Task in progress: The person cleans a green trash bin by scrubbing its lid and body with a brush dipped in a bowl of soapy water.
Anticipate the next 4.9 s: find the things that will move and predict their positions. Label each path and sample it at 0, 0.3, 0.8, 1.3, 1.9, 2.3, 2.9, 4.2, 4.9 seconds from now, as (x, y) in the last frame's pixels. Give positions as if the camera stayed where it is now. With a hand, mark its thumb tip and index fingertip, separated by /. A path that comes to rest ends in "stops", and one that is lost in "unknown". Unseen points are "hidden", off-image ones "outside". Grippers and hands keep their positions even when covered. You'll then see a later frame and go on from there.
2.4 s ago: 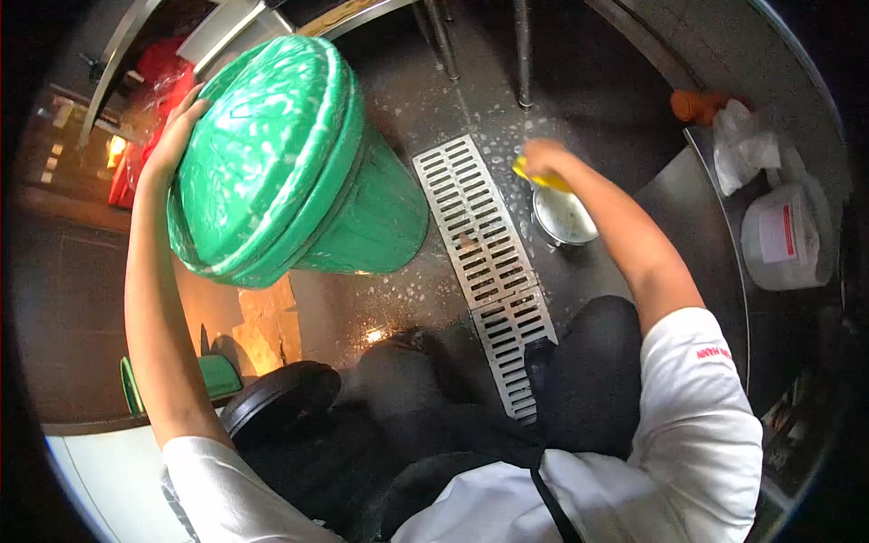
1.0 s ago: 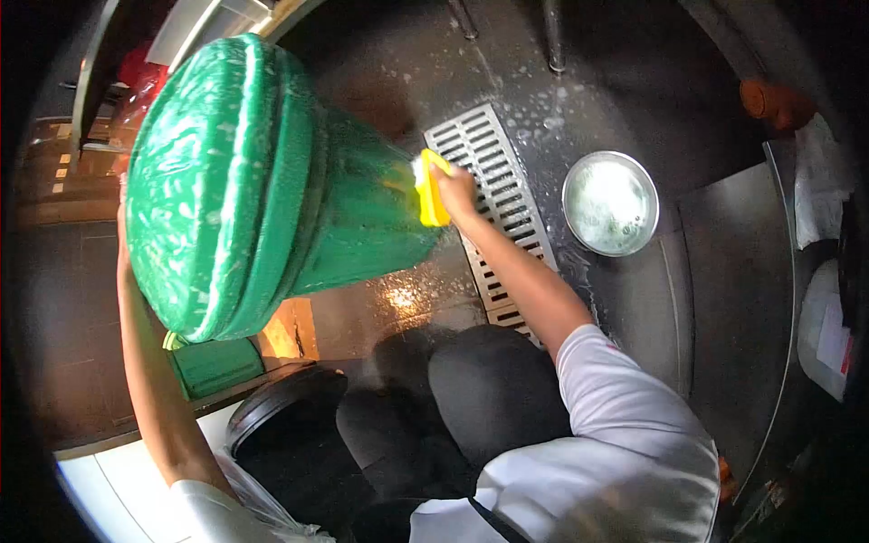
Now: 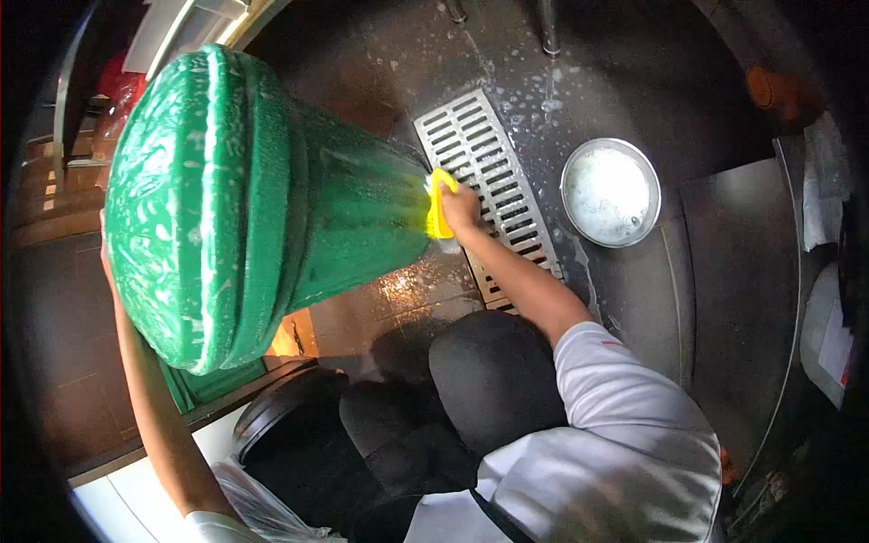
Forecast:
yellow scrub brush: (439, 204) (343, 162) (337, 174) (338, 183) (498, 190) (599, 179) (379, 178) (439, 208) (372, 190)
left hand: (121, 218)/(130, 199) (123, 220)/(102, 182) (120, 216)/(123, 192) (114, 206)/(124, 182) (109, 250)/(126, 223) (132, 283)/(152, 260) (123, 223)/(116, 185) (113, 226)/(110, 198) (112, 223)/(114, 202)
right hand: (437, 184)/(443, 187) (345, 133)/(353, 146) (339, 147)/(345, 154) (340, 159)/(350, 175) (493, 174)/(509, 171) (596, 187)/(609, 182) (384, 148)/(388, 153) (439, 187)/(446, 191) (386, 168)/(384, 168)

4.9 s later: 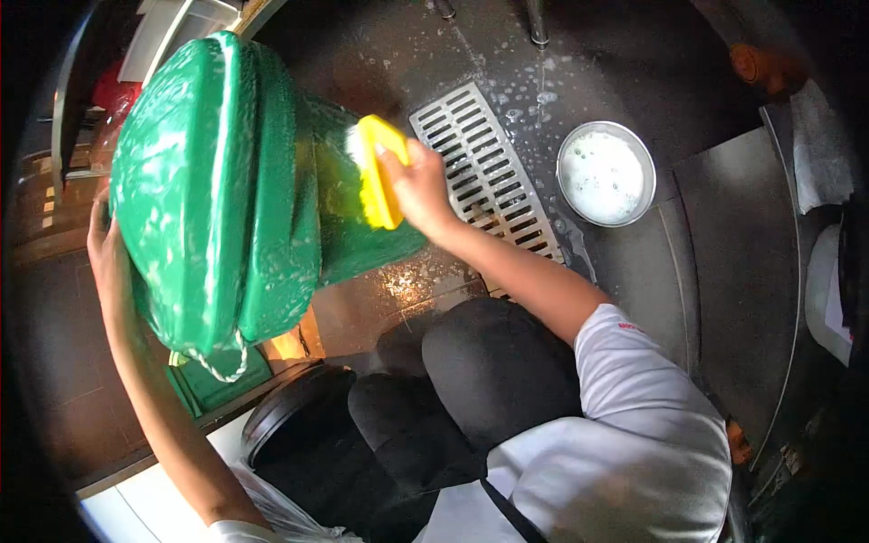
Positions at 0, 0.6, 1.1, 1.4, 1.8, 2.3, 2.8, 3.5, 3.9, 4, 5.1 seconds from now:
green trash bin with lid: (251, 193) (256, 186) (243, 181) (252, 168) (267, 166) (266, 169) (266, 205) (246, 196) (214, 221) (209, 228) (264, 190)
yellow scrub brush: (376, 171) (392, 171) (425, 202) (387, 163) (374, 104) (342, 75) (337, 99) (426, 165) (357, 122) (379, 141) (423, 164)
left hand: (120, 206)/(122, 188) (125, 185)/(126, 179) (108, 235)/(138, 212) (120, 250)/(152, 229) (105, 182)/(130, 167) (125, 176)/(136, 164) (125, 241)/(129, 206) (124, 222)/(128, 200) (136, 226)/(131, 219) (130, 228)/(125, 223) (122, 197)/(132, 194)
right hand: (390, 148)/(387, 151) (399, 150)/(397, 155) (417, 184)/(419, 189) (386, 137)/(385, 142) (360, 62)/(381, 86) (329, 47)/(331, 62) (315, 74)/(338, 83) (418, 150)/(429, 147) (346, 95)/(347, 111) (372, 114)/(372, 128) (422, 144)/(423, 151)

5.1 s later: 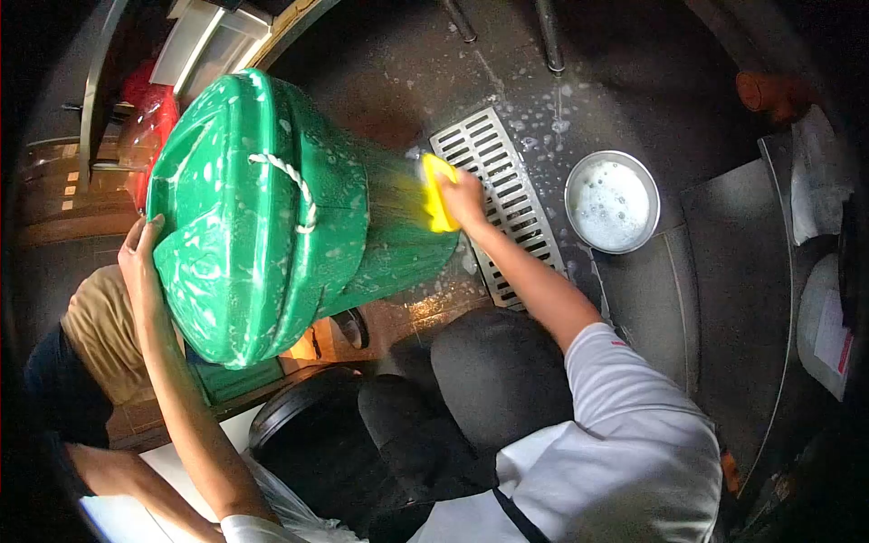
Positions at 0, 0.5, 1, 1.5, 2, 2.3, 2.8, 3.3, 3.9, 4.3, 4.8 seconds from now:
green trash bin with lid: (288, 217) (295, 219) (291, 212) (304, 214) (308, 213) (303, 214) (300, 209) (298, 212) (297, 213) (296, 215) (302, 210)
yellow scrub brush: (437, 193) (466, 230) (611, 182) (466, 170) (442, 187) (462, 198) (467, 207) (408, 150) (441, 202) (468, 207) (455, 197)
left hand: (154, 219)/(163, 213) (149, 212)/(159, 211) (156, 199)/(168, 198) (148, 203)/(152, 171) (143, 219)/(157, 182) (139, 223)/(151, 189) (139, 215)/(151, 184) (143, 212)/(155, 182) (138, 223)/(147, 193) (135, 223)/(145, 195) (142, 216)/(153, 185)
right hand: (437, 174)/(438, 179) (465, 213)/(475, 219) (606, 193)/(620, 194) (474, 149)/(477, 151) (436, 167)/(442, 180) (462, 182)/(468, 186) (465, 189)/(475, 194) (402, 130)/(412, 138) (441, 183)/(442, 184) (467, 190)/(477, 196) (450, 183)/(462, 192)

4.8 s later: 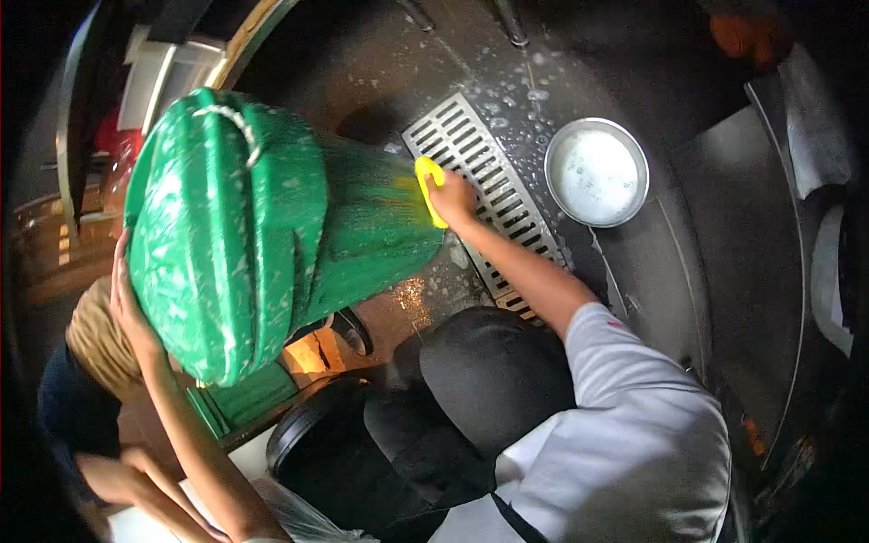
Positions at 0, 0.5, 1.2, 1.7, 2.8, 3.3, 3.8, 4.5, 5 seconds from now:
green trash bin with lid: (269, 231) (264, 219) (268, 199) (271, 202) (273, 211) (262, 197) (259, 197) (253, 207) (252, 207)
yellow scrub brush: (432, 191) (392, 233) (394, 167) (418, 166) (427, 181) (563, 142) (529, 151) (334, 170) (325, 188)
left hand: (119, 265)/(126, 233) (151, 263)/(178, 248) (152, 219)/(133, 182) (151, 228)/(131, 194) (138, 232)/(134, 202) (152, 231)/(124, 202) (151, 227)/(128, 200) (144, 232)/(134, 202) (144, 238)/(131, 210)
right hand: (424, 178)/(439, 184) (386, 228)/(393, 226) (385, 155)/(392, 153) (405, 148)/(411, 155) (419, 163)/(421, 167) (553, 149)/(572, 148) (523, 142)/(532, 139) (329, 150)/(338, 165) (327, 178)/(341, 190)

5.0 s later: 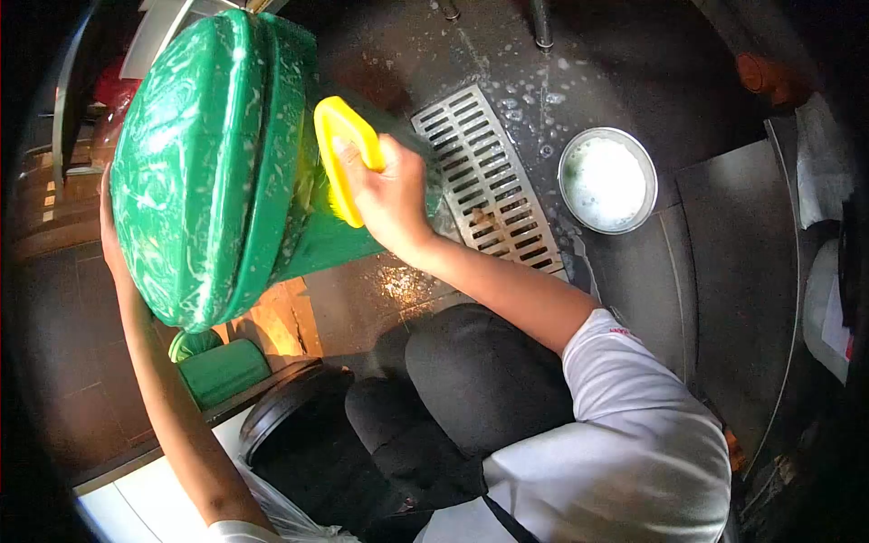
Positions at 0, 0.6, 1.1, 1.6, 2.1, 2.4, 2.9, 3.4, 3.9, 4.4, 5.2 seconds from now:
green trash bin with lid: (251, 174) (253, 171) (246, 171) (250, 171) (249, 177) (255, 181) (253, 185) (249, 185) (255, 187) stops
yellow scrub brush: (342, 160) (359, 127) (351, 141) (447, 205) (590, 172) (573, 150) (404, 157) (331, 194) (417, 180) (422, 169) (424, 175)
left hand: (130, 198)/(119, 165) (128, 196)/(115, 162) (125, 195)/(115, 165) (126, 202)/(105, 175) (103, 223)/(121, 200) (118, 201)/(112, 173) stops
right hand: (347, 148)/(359, 164) (357, 104)/(367, 113) (351, 116)/(351, 138) (446, 195)/(457, 197) (589, 183)/(601, 175) (570, 158)/(583, 154) (401, 134)/(400, 142) (324, 153)/(332, 151) (412, 166)/(418, 169) (422, 151)/(424, 153) (421, 159)/(431, 163)

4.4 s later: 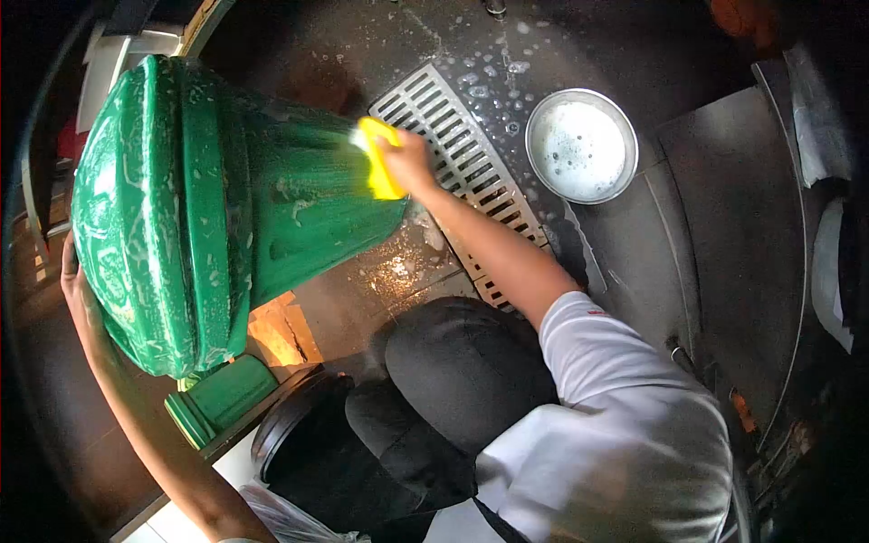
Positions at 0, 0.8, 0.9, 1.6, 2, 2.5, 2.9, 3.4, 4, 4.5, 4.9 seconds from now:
green trash bin with lid: (220, 210) (217, 207) (216, 207) (214, 204) (209, 207) (203, 190) (211, 227) (214, 229) (220, 177) (217, 169) (215, 177)
yellow scrub brush: (379, 157) (383, 163) (405, 164) (386, 169) (220, 68) (238, 265) (268, 168) (270, 138) (536, 135) (572, 121) (368, 119)
left hand: (87, 253)/(87, 229) (87, 250)/(85, 226) (87, 250)/(86, 226) (88, 249)/(87, 227) (88, 251)/(88, 228) (84, 224)/(86, 212) (92, 247)/(95, 242) (93, 249)/(96, 242) (86, 198)/(88, 179) (86, 176)/(89, 165) (86, 186)/(93, 175)
right hand: (375, 139)/(379, 141) (378, 148)/(390, 150) (398, 148)/(410, 150) (375, 154)/(382, 158) (206, 49)/(233, 52) (264, 268)/(277, 259) (259, 152)/(280, 149) (255, 113)/(271, 111) (531, 128)/(548, 125) (564, 131)/(576, 128) (356, 101)/(372, 103)

